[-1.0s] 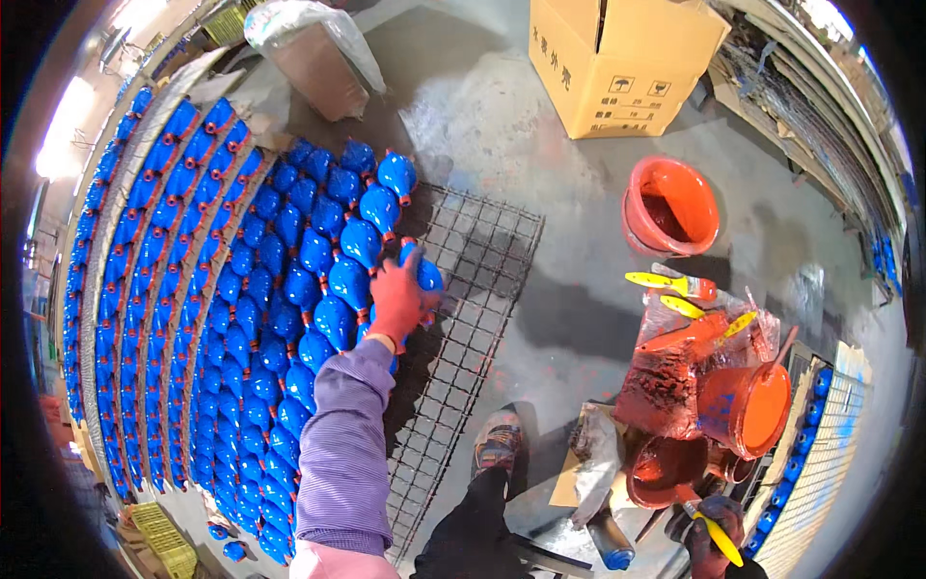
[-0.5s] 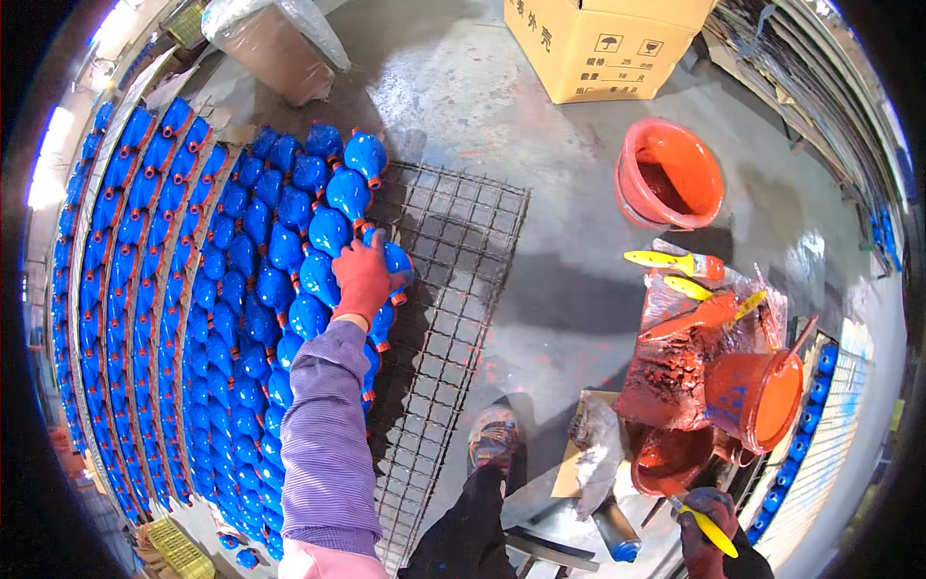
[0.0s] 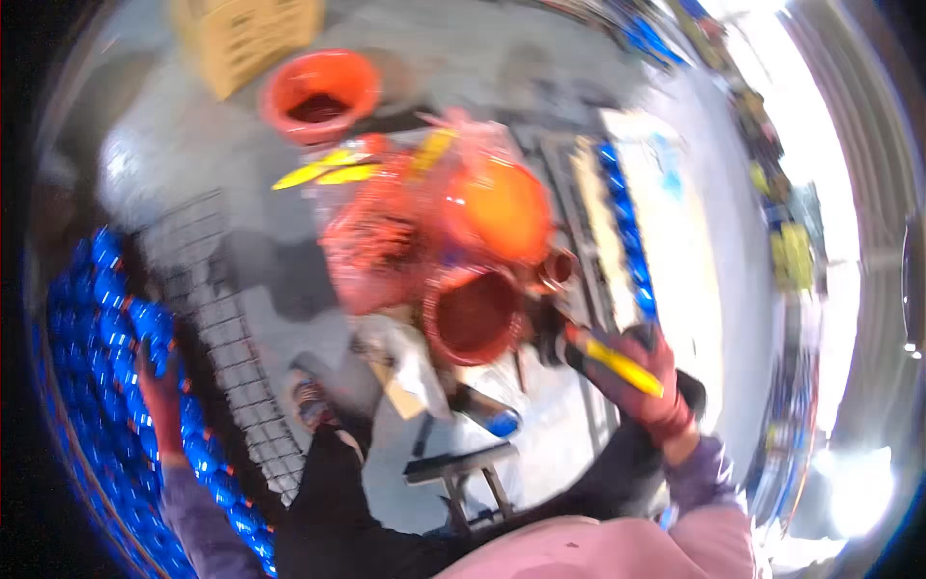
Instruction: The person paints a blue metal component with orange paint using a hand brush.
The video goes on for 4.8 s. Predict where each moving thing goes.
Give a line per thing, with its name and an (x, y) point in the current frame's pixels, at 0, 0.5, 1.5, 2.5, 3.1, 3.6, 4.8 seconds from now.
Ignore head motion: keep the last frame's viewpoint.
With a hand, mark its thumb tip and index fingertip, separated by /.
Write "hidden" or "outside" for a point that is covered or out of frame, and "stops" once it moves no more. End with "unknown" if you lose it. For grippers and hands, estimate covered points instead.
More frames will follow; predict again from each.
yellow-handled paint brush: (613, 362) (701, 445) (649, 465) (726, 418) (614, 262) (564, 258) (771, 348)
blue metal valve housing: hidden (674, 485) (643, 468) (664, 424) (325, 360) (444, 369) (605, 435)
left hand: (166, 355)/(147, 339) (189, 362)/(177, 282) (577, 509)/(492, 405) (605, 526)/(688, 364) (185, 531)/(342, 274) (447, 505)/(444, 342) (619, 484)/(653, 414)
right hand: (596, 371)/(595, 346) (695, 450)/(697, 439) (643, 472)/(644, 466) (704, 435)/(726, 403) (603, 275)/(599, 254) (558, 263)/(561, 245) (752, 361)/(751, 356)

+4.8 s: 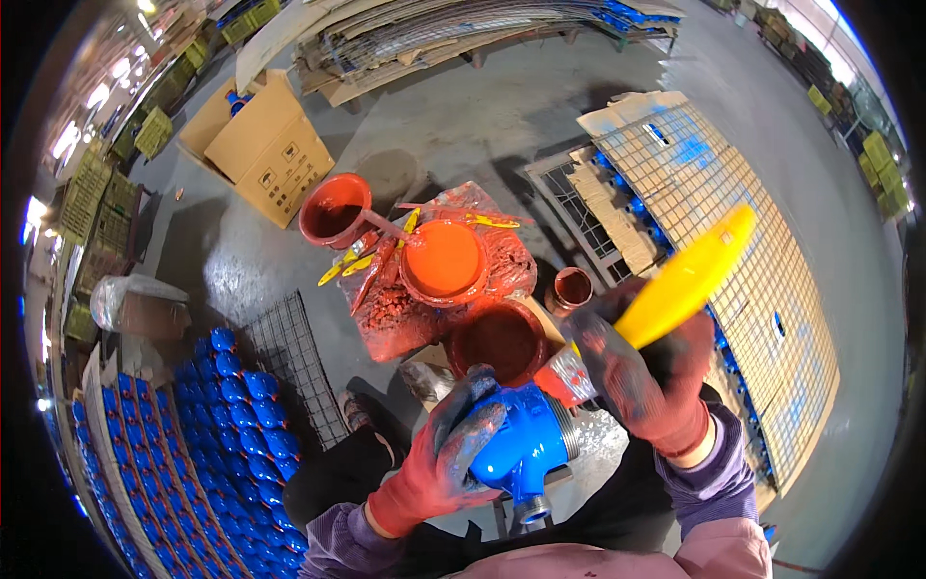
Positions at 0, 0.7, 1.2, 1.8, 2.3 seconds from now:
yellow-handled paint brush: (644, 311) (605, 491) (576, 449) (607, 284) (537, 303)
blue metal valve housing: (518, 439) (442, 391) (420, 397) (435, 402) (490, 425)
left hand: (515, 489)/(498, 409) (487, 458)/(416, 341) (423, 454)/(432, 366) (376, 418)/(431, 365) (501, 465)/(473, 382)
right hand: (584, 338)/(589, 331) (559, 494)/(558, 460) (538, 482)/(528, 433) (583, 283)/(566, 267) (519, 324)/(539, 320)

